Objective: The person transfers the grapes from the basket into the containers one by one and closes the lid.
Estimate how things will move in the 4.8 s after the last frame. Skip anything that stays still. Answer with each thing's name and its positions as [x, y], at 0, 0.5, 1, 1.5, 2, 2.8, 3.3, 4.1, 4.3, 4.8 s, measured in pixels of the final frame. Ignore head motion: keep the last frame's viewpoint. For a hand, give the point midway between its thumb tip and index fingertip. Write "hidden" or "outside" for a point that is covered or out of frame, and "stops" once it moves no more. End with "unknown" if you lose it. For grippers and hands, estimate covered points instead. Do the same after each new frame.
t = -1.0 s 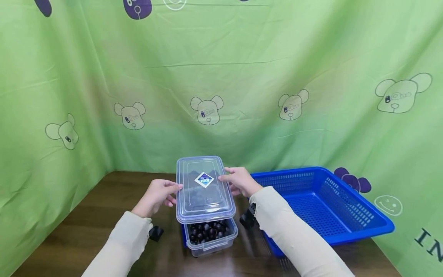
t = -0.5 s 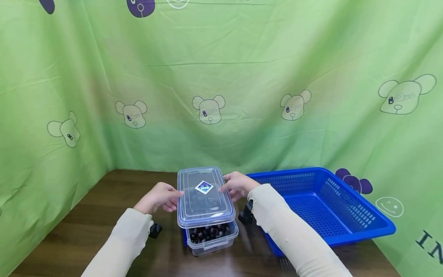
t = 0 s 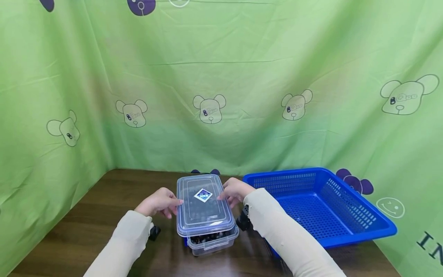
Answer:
clear plastic lid with diamond label: [204, 204] [206, 207] [206, 208] [206, 209] [207, 210] [207, 214] [207, 214] [207, 213] [208, 214] [197, 215]
clear container of grapes with blue latches: [208, 225] [208, 225] [208, 225] [208, 225] [208, 225] [208, 225] [208, 225] [208, 225] [208, 223] [198, 224]
left hand: [193, 206] [196, 210] [196, 211] [196, 212] [198, 213] [198, 218] [196, 213] [196, 210] [195, 210] [188, 209]
right hand: [232, 193] [232, 197] [232, 199] [232, 202] [233, 204] [233, 207] [234, 208] [233, 207] [232, 207] [227, 206]

